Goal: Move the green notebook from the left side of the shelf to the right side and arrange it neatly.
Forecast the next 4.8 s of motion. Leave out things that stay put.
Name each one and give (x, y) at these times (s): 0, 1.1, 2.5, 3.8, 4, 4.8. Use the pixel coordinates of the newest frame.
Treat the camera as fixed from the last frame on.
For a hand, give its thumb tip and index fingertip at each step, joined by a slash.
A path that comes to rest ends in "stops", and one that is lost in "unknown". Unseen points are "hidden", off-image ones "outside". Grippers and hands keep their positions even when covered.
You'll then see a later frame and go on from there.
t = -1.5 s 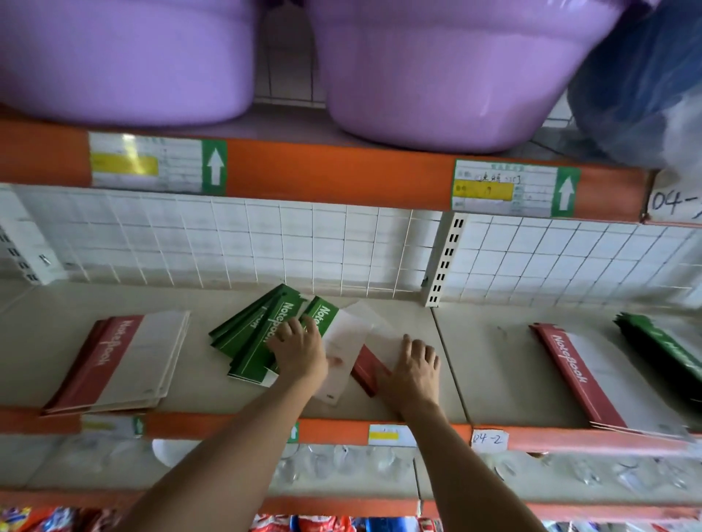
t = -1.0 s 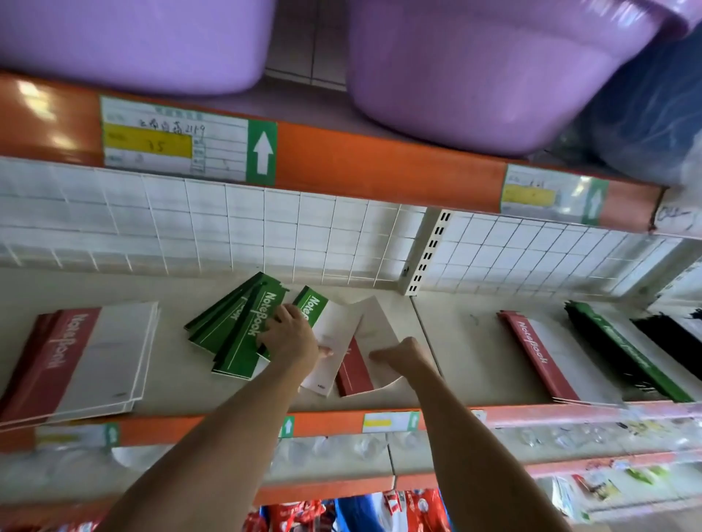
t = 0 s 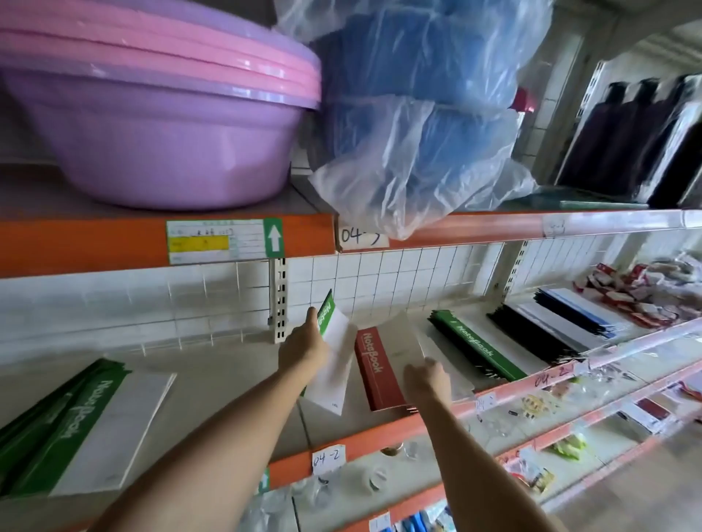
green and white notebook: (331, 353) (377, 354) (475, 347) (476, 336) stops
red and white notebook: (389, 362) (426, 367) stops
green and white notebook: (93, 430) (93, 430) hidden (206, 405) (204, 410) (220, 408)
green and white notebook: hidden hidden hidden (90, 426) (101, 420) (139, 411)
left hand: (315, 346)/(314, 312) (371, 340)/(363, 327) (469, 332)/(457, 324) (152, 440)/(148, 417) (140, 441)/(114, 433) (162, 436)/(115, 444)
right hand: (411, 374)/(409, 374) (402, 355)/(403, 357) (500, 333)/(499, 321) (214, 430)/(213, 413) (204, 432)/(218, 428) (197, 432)/(253, 414)

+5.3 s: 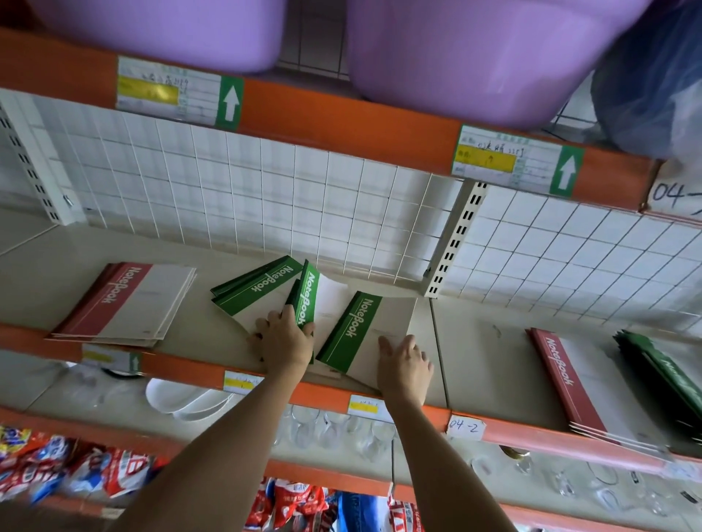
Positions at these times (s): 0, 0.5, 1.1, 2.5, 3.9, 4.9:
green and white notebook: (369, 335) (385, 343) (579, 361) outside hidden hidden
green and white notebook: (316, 304) (339, 301) (495, 311) (631, 349) (674, 378) (674, 378)
green and white notebook: hidden (288, 315) (288, 315) (288, 315) (288, 315) (362, 321)
left hand: (308, 323)/(290, 319) (317, 320)/(314, 309) (489, 309)/(482, 301) (679, 353)/(665, 344) (397, 327)/(378, 306) (328, 324)/(304, 305)
right hand: (386, 337)/(401, 350) (409, 344)/(411, 346) (624, 384)/(616, 376) outside (420, 354)/(424, 336) (364, 334)/(377, 318)

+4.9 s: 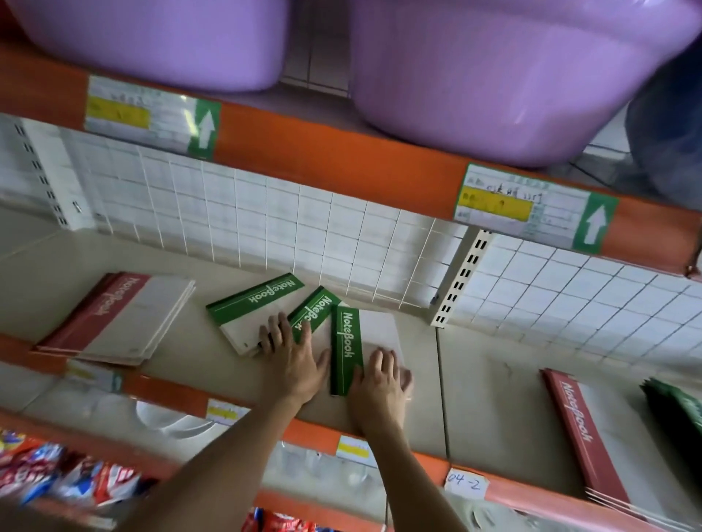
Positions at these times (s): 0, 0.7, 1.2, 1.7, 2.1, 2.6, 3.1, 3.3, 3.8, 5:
green and white notebook: (364, 346) (360, 354) (362, 350) (366, 354) (363, 359) (402, 358) (579, 400) (647, 418) (686, 438) hidden
green and white notebook: (315, 316) (315, 318) (323, 316) (323, 315) (330, 320) (370, 309) (534, 355) (596, 375) (645, 380) outside
left hand: (325, 352)/(301, 329) (320, 339)/(292, 336) (308, 339)/(294, 329) (308, 336)/(293, 329) (305, 340)/(297, 336) (351, 326)/(345, 313) (542, 358)/(533, 351) (615, 376)/(605, 369) (675, 378)/(664, 366) outside
right hand: (361, 366)/(377, 349) (343, 368)/(406, 364) (335, 370)/(400, 368) (338, 363)/(384, 369) (351, 367)/(386, 368) (411, 385)/(429, 377) (684, 460)/(679, 441) outside outside outside

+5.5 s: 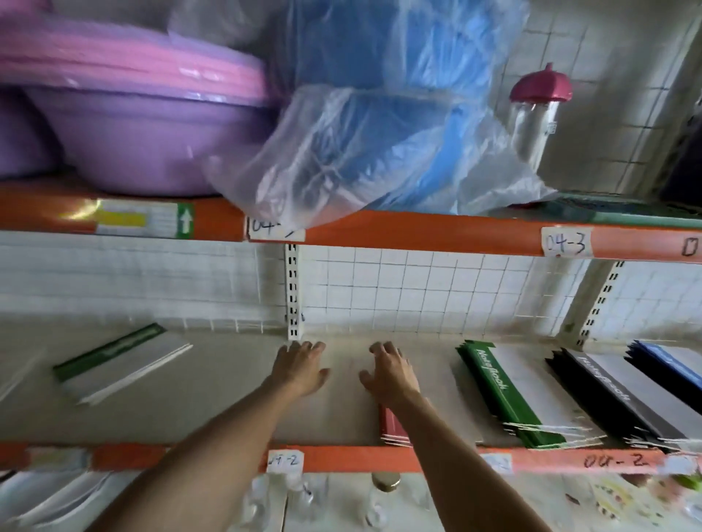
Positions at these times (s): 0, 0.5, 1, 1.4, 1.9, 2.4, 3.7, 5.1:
green and white notebook: (121, 362) (121, 362) (205, 377) (227, 381) (232, 383) (247, 386) (445, 372) (519, 399)
green and white notebook: hidden hidden (140, 359) (171, 376) (178, 371) (193, 379) (399, 349) (471, 363)
left hand: (330, 366)/(321, 343) (137, 383)/(126, 362) (131, 377)/(130, 362) (122, 405)/(111, 388) (128, 404)/(95, 379) (104, 411)/(97, 386) (354, 357)/(356, 343) (488, 361)/(477, 346)
right hand: (362, 370)/(371, 349) (191, 397)/(208, 376) (150, 392)/(167, 380) (162, 398)/(213, 385) (159, 406)/(227, 389) (217, 405)/(233, 397) (460, 416)/(462, 390) (563, 385)/(562, 380)

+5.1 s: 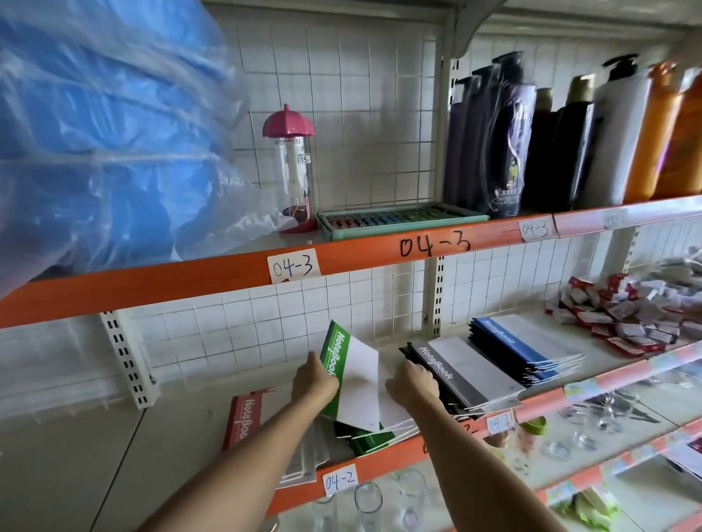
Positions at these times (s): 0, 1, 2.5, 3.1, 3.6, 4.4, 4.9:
green and white notebook: (351, 376) (390, 374) stops
green and white notebook: outside outside (114, 457) (108, 458) (112, 463) (143, 435) (244, 390)
green and white notebook: hidden hidden (43, 470) (62, 466) (72, 454) (116, 418) (238, 343)
left hand: (328, 379)/(320, 366) (260, 402)/(251, 368) outside outside outside outside (115, 404)/(125, 388)
right hand: (396, 382)/(401, 377) (287, 399)/(304, 369) outside/(13, 510) outside/(62, 467) outside/(65, 488) (56, 488)/(72, 467) (189, 436)/(214, 420)

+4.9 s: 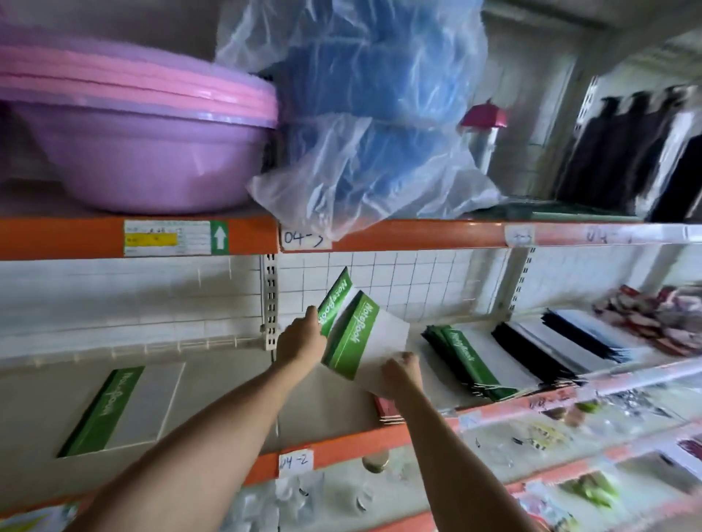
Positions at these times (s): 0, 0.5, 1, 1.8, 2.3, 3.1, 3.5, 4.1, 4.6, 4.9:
green and white notebook: (367, 342) (513, 338) (526, 351) hidden hidden hidden hidden hidden hidden hidden
green and white notebook: (338, 304) (397, 324) (402, 322) (442, 360) (465, 343) (465, 343) (465, 343) (465, 343) hidden hidden
green and white notebook: (123, 408) (123, 408) (123, 408) (123, 408) (123, 408) (123, 408) (186, 397) (181, 401) (96, 421) (116, 413)
left hand: (311, 333)/(314, 321) (409, 319)/(407, 312) (431, 316)/(425, 310) (474, 356)/(458, 359) (409, 351)/(394, 329) (115, 426)/(92, 418) (99, 423)/(89, 419) (99, 418)/(87, 410) outside outside
right hand: (385, 366)/(390, 358) (507, 353)/(507, 334) (520, 360)/(514, 353) (511, 358)/(508, 346) (439, 351)/(448, 330) (142, 441)/(157, 403) (159, 415)/(201, 397) (172, 416)/(196, 401) (86, 437)/(107, 418) (99, 435)/(118, 417)

